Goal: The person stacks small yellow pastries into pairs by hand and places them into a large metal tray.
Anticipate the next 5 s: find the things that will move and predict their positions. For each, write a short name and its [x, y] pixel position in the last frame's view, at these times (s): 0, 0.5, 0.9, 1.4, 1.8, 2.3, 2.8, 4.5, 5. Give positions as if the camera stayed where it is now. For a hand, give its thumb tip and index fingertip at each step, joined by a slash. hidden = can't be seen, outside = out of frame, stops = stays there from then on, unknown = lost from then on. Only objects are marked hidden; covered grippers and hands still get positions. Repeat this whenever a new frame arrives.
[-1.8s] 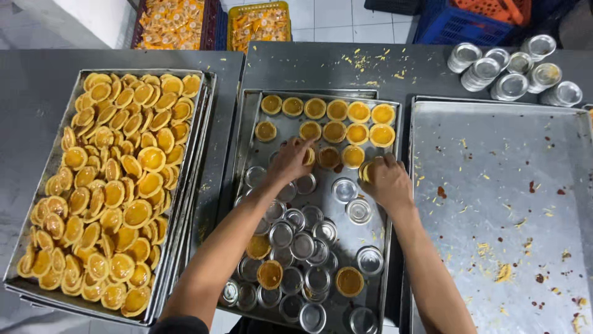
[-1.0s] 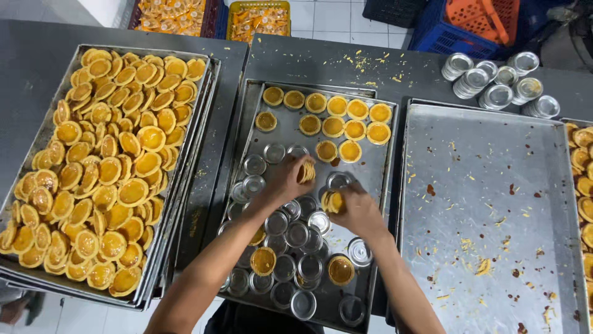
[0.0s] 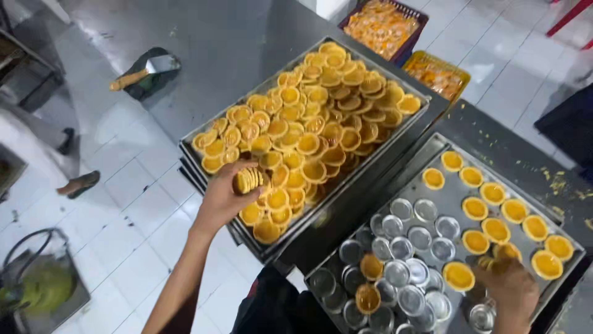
stack of yellow pastries: [248, 180] [309, 93] [368, 88] [376, 84] [377, 73] [361, 72] [352, 60] [317, 90] [305, 94]
stack of yellow pastries: [496, 263] [498, 280] [486, 273] [513, 289] [484, 272] [485, 276] [508, 288] hidden [409, 308]
left hand: [266, 192]/[259, 169] [317, 111]/[320, 91] [371, 108]/[380, 88] [380, 106]/[382, 86] [384, 90]/[385, 75] [366, 96]/[368, 77] [362, 79]/[358, 66] [321, 113]/[323, 89] [310, 117]/[316, 100]
right hand: [474, 268]/[501, 269] [481, 271]/[510, 273] [464, 264]/[485, 270] [514, 285]/[522, 288] [467, 274]/[494, 276] [468, 276]/[492, 283] [483, 278]/[513, 292] unknown

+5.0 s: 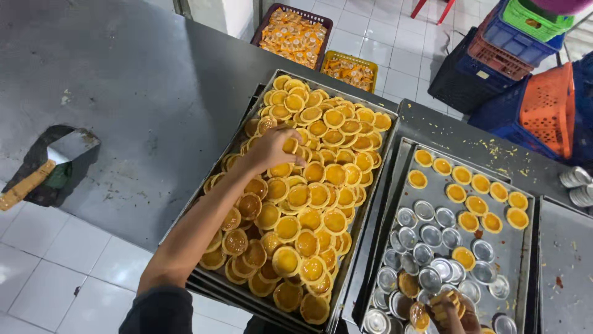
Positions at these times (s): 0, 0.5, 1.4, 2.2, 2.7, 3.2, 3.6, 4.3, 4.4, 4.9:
stack of yellow pastries: [290, 145] [277, 167] hidden hidden hidden hidden hidden hidden hidden hidden
stack of yellow pastries: [448, 305] [410, 257] [343, 133] [322, 121] [311, 115] [294, 111] [292, 109] hidden hidden hidden
left hand: [306, 168]/[302, 147] [293, 192]/[292, 161] [160, 290]/[175, 275] [150, 295]/[165, 282] [150, 302]/[166, 293] [153, 303]/[172, 291] [151, 306]/[169, 296] [185, 262]/[186, 261] [198, 260]/[197, 253] [431, 228]/[429, 211]
right hand: [447, 305]/[452, 300] [394, 261]/[409, 250] [327, 150]/[348, 131] [307, 143]/[325, 118] [307, 136]/[313, 114] [292, 129]/[294, 112] [294, 127]/[293, 113] [388, 175]/[388, 173] [428, 201]/[429, 196] [444, 262]/[464, 258]

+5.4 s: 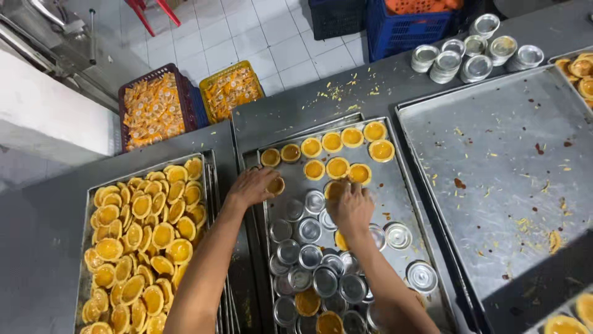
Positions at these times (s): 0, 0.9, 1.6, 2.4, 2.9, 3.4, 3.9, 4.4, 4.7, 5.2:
stack of yellow pastries: [275, 185] [272, 159] [275, 173] [317, 168] [317, 180] [293, 149] [300, 163] [298, 163] [317, 146] [309, 157]
stack of yellow pastries: [335, 190] [360, 175] [363, 181] [377, 147] [376, 164] [380, 166] [371, 132] [375, 140] [371, 144] [371, 144]
left hand: [288, 201]/[280, 177] [283, 172]/[275, 155] [283, 184]/[275, 167] [320, 181]/[324, 160] [319, 196]/[320, 172] [299, 162]/[295, 142] [310, 177]/[299, 156] [311, 177]/[296, 156] [323, 156]/[317, 138] [318, 173]/[309, 153]
right hand: [329, 210]/[345, 192] [357, 198]/[368, 174] [360, 196]/[370, 182] [376, 166]/[381, 146] [378, 178]/[383, 157] [380, 182]/[385, 161] [369, 149]/[375, 128] [373, 155]/[381, 137] [372, 158]/[379, 141] [371, 162]/[375, 140]

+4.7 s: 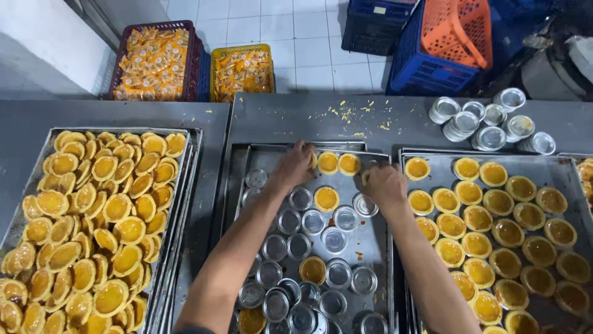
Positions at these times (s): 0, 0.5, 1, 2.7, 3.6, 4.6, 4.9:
stack of yellow pastries: [312, 161] [301, 171] [276, 238] outside [8, 228] [27, 247] [25, 259]
stack of yellow pastries: [367, 176] [367, 177] [353, 158] [271, 295] [32, 222] [85, 224] [88, 245]
left hand: [315, 174]/[315, 154] [305, 190]/[302, 166] [290, 253]/[281, 226] [10, 276]/outside [22, 240]/[7, 220] [47, 266]/[34, 236] [43, 279]/[30, 250]
right hand: [363, 190]/[375, 176] [361, 196]/[373, 174] [345, 167]/[355, 156] [270, 303]/[271, 282] [16, 255]/[39, 224] [68, 252]/[87, 224] [78, 279]/[83, 238]

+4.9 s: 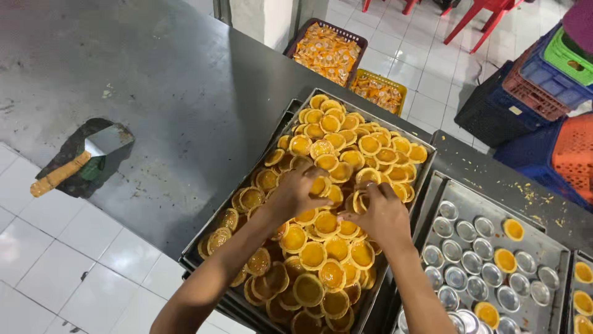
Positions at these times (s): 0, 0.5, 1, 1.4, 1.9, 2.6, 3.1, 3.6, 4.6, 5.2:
stack of yellow pastries: [319, 186] [307, 195] [313, 212] [318, 233] [331, 248] hidden hidden hidden hidden hidden
stack of yellow pastries: [362, 199] [359, 224] [362, 233] [369, 242] [362, 263] hidden hidden hidden hidden hidden
yellow pastry: [430, 329] [430, 329] [430, 329] [430, 329] [430, 329] [429, 330] [421, 328] outside outside [457, 330]
left hand: [328, 208]/[327, 181] [322, 223]/[317, 190] [315, 234]/[322, 210] [328, 262]/[334, 229] [334, 268]/[339, 239] outside outside [427, 325]/outside outside outside/[483, 298]
right hand: [341, 221]/[364, 193] [336, 240]/[364, 220] [353, 250]/[363, 232] [359, 253]/[375, 233] [361, 287]/[370, 261] outside/[444, 329] outside outside outside outside

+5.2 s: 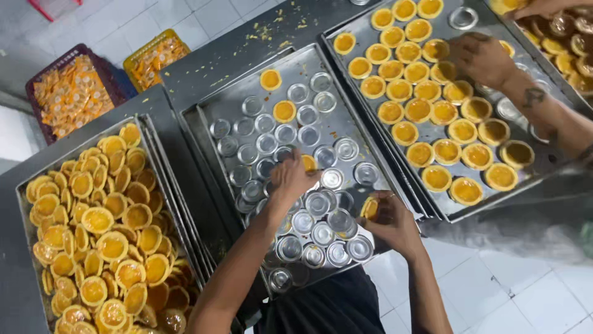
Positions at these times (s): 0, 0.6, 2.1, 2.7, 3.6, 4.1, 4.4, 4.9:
yellow pastry: [287, 210] [301, 163] [250, 247] [92, 251] [81, 252] [60, 238] [74, 176] hidden
yellow pastry: [370, 208] [362, 224] [279, 230] hidden hidden hidden hidden hidden
yellow pastry in a tin: [370, 208] [358, 223] [311, 228] [350, 215] [328, 221] [321, 222] [320, 220] [299, 231]
yellow pastry: [307, 163] [302, 161] [249, 248] hidden hidden hidden hidden hidden
left hand: [320, 176]/[297, 155] [311, 178]/[301, 156] [279, 260]/[270, 220] [109, 254]/[83, 240] [100, 256]/[77, 250] [75, 230]/[62, 225] [96, 180]/[80, 172] [223, 253]/[227, 224]
right hand: [356, 228]/[369, 201] [352, 233]/[351, 214] [291, 248]/[291, 232] [345, 228]/[339, 211] [320, 235]/[323, 220] [312, 236]/[319, 226] [311, 237]/[323, 223] [290, 256]/[297, 231]

